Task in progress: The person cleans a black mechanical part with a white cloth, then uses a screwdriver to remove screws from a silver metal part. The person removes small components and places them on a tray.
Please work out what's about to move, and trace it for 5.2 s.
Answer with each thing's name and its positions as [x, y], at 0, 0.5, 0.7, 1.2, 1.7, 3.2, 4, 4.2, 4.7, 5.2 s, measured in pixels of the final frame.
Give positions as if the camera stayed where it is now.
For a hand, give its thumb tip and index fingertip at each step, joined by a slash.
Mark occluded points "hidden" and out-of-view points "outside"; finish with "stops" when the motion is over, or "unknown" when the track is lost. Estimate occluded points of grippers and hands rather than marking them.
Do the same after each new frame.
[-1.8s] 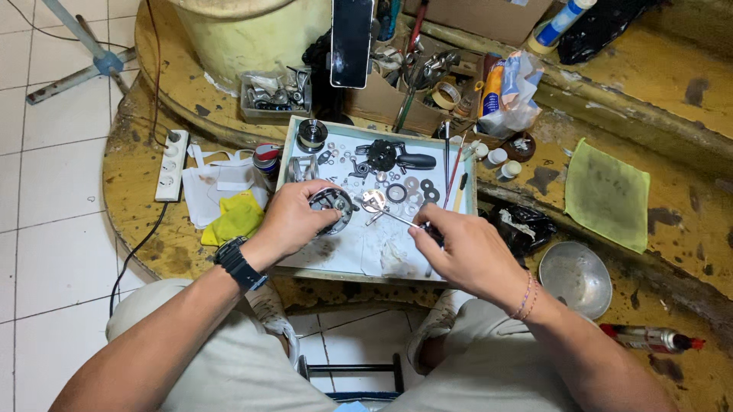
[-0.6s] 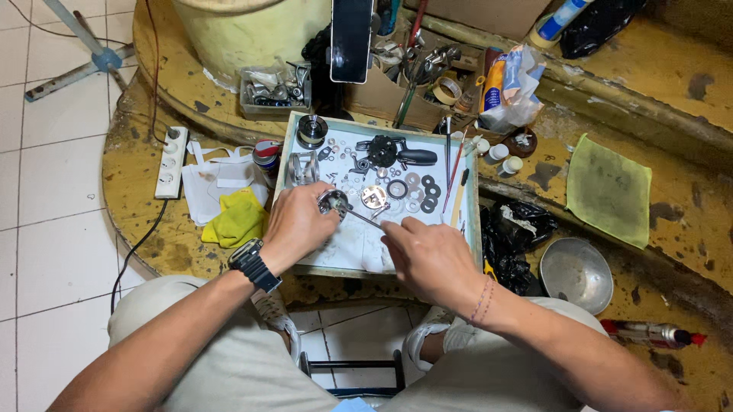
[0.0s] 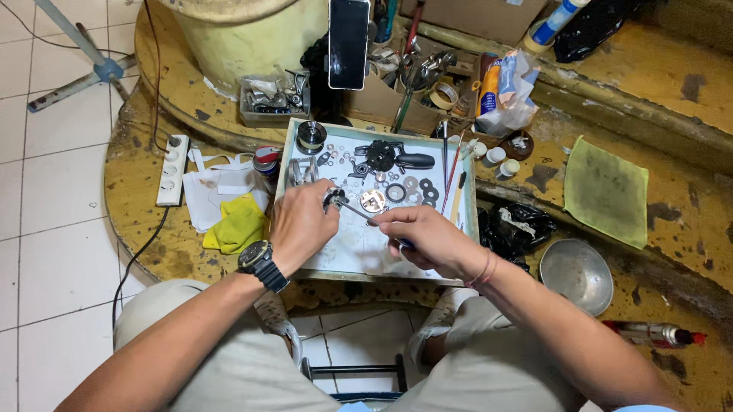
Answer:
round silver reel side plate: [333, 199] [337, 197] [347, 195] [347, 194] [346, 200] [344, 195] [358, 204] stops
blue-handled screwdriver: [380, 224] [387, 219] [398, 223] [402, 217] [415, 219] [388, 219] [450, 178] [453, 166] [460, 158] [438, 182]
left hand: [333, 212]/[339, 203] [338, 210]/[345, 200] [340, 205]/[347, 189] [344, 210]/[355, 200] [351, 208]/[356, 195] [342, 211]/[349, 202] [368, 199]/[366, 184] [366, 196]/[366, 181] [373, 204]/[375, 185] [370, 202]/[372, 185]
right hand: [383, 228]/[371, 229] [390, 229]/[384, 211] [398, 222]/[386, 227] [406, 221]/[393, 214] [418, 226]/[404, 212] [411, 235]/[390, 223] [451, 186]/[460, 157] [453, 176]/[475, 155] [475, 154]/[481, 169] [440, 190]/[432, 178]

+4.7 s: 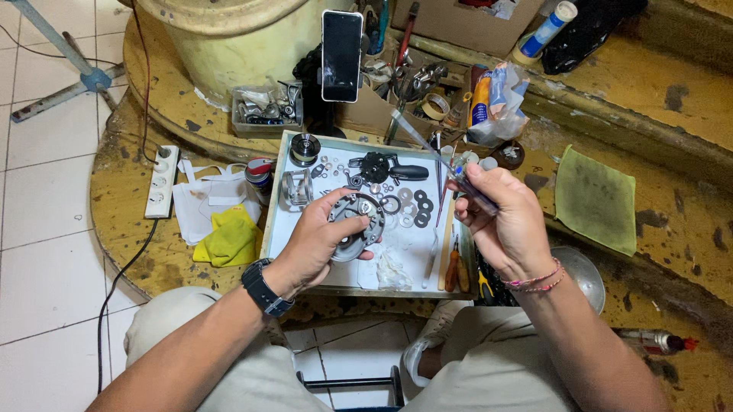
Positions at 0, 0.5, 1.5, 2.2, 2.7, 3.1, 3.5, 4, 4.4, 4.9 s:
round silver reel side plate: [354, 223] [350, 222] [335, 204] [343, 206] [347, 201] [352, 204] [348, 197] [343, 197] [356, 226] [363, 230]
blue-handled screwdriver: [455, 172] [434, 197] [404, 232] [401, 237] [390, 230] [400, 224] [398, 223] [387, 219] [417, 196] [408, 180]
left hand: [368, 219]/[370, 200] [365, 217]/[367, 199] [333, 209]/[346, 194] [338, 209]/[349, 195] [347, 212]/[353, 201] [346, 211]/[353, 201] [345, 207]/[351, 195] [339, 206]/[344, 193] [362, 224]/[365, 214] [375, 227]/[379, 220]
right hand: [470, 168]/[476, 183] [436, 205]/[427, 192] [410, 242]/[399, 229] [404, 247]/[394, 234] [401, 245]/[392, 235] [404, 228]/[400, 229] [397, 238]/[396, 217] [410, 229]/[384, 222] [398, 197]/[414, 170] [395, 177]/[410, 144]

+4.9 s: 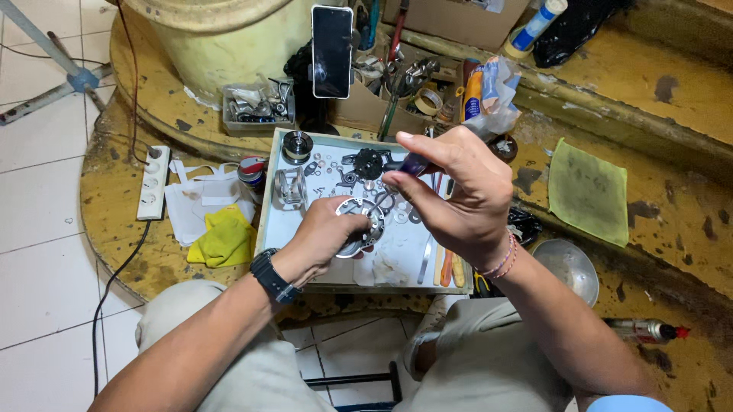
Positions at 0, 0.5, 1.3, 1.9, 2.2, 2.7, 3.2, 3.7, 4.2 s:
blue-handled screwdriver: [401, 174] [410, 177] [410, 181] [409, 185] [410, 186] [408, 185] [405, 182] stops
right hand: [389, 171]/[402, 137] [406, 180]/[404, 155] [412, 176]/[413, 147] [409, 189]/[416, 151] [420, 199]/[410, 155] [415, 175]/[408, 150] [400, 183]/[406, 152] [412, 174]/[421, 141] [408, 174]/[415, 146]

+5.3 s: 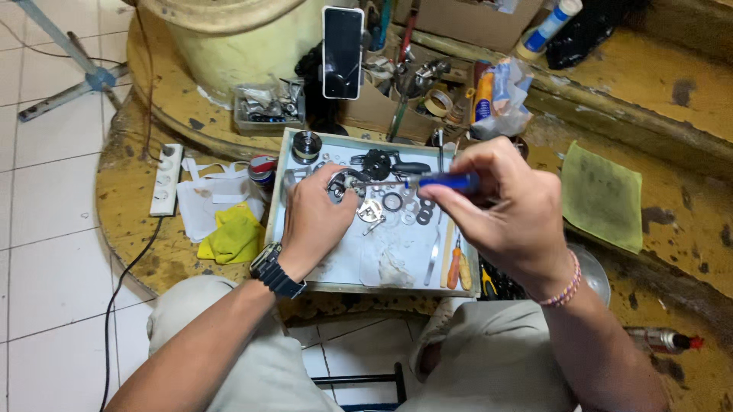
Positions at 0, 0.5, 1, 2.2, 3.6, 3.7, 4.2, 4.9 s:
round silver reel side plate: [345, 187] [333, 188] [335, 192] [342, 194] [347, 194] [348, 194] [348, 196] [349, 227]
blue-handled screwdriver: [419, 182] [402, 220] [404, 222] [401, 222] [398, 224] [395, 221] [398, 225] [432, 206]
left hand: [349, 190]/[353, 175] [333, 194]/[341, 181] [332, 194]/[339, 178] [338, 200]/[344, 187] [340, 202]/[345, 191] [343, 203]/[346, 188] [341, 204]/[346, 190] [350, 223]/[354, 217]
right hand: [423, 195]/[451, 177] [406, 228]/[397, 211] [404, 229]/[398, 214] [402, 230]/[396, 220] [412, 241]/[395, 225] [418, 235]/[399, 219] [403, 244]/[400, 233] [434, 215]/[434, 209]

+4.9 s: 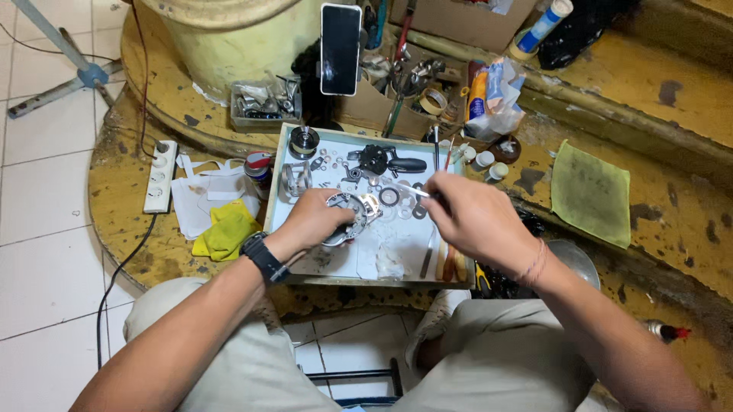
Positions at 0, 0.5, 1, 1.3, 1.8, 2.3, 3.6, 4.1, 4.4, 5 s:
round silver reel side plate: [346, 217] [351, 226] [359, 232] [360, 235] [362, 236] [359, 239] [374, 188] stops
blue-handled screwdriver: [428, 196] [376, 209] [375, 213] [377, 217] [383, 217] [378, 225] [394, 181] stops
left hand: [348, 214]/[351, 208] [364, 226]/[366, 217] [375, 234]/[378, 229] [380, 237]/[382, 233] [381, 239]/[382, 232] [374, 237]/[379, 230] [366, 199]/[373, 178] stops
right hand: [431, 204]/[430, 198] [374, 217]/[373, 212] [378, 224]/[383, 219] [382, 227]/[382, 224] [380, 225]/[386, 224] [387, 235]/[384, 234] [380, 201]/[378, 204] [377, 195]/[377, 198] [378, 198]/[378, 204] [376, 192]/[381, 201]

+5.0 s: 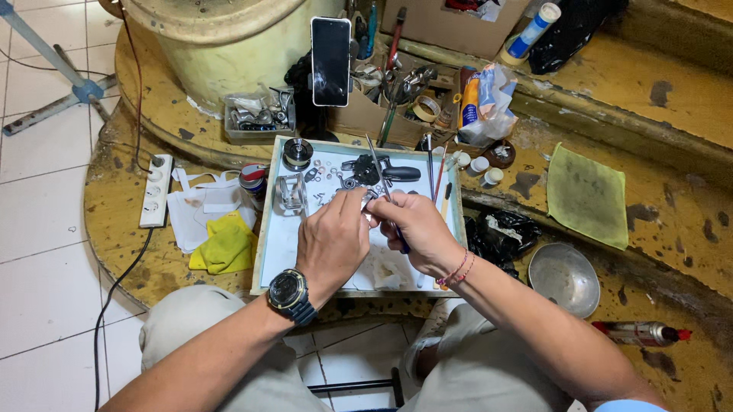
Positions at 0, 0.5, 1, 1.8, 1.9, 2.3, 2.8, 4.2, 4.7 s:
round silver reel side plate: [368, 204] [367, 206] [367, 206] [369, 204] [369, 204] [369, 203] [370, 203] [354, 209] [324, 212]
left hand: [358, 213]/[366, 192] [358, 213]/[366, 193] [361, 216]/[366, 198] [361, 215]/[369, 194] [361, 215]/[369, 194] [359, 213]/[367, 194] [359, 213]/[367, 193] [354, 217]/[360, 207] [337, 210]/[337, 200]

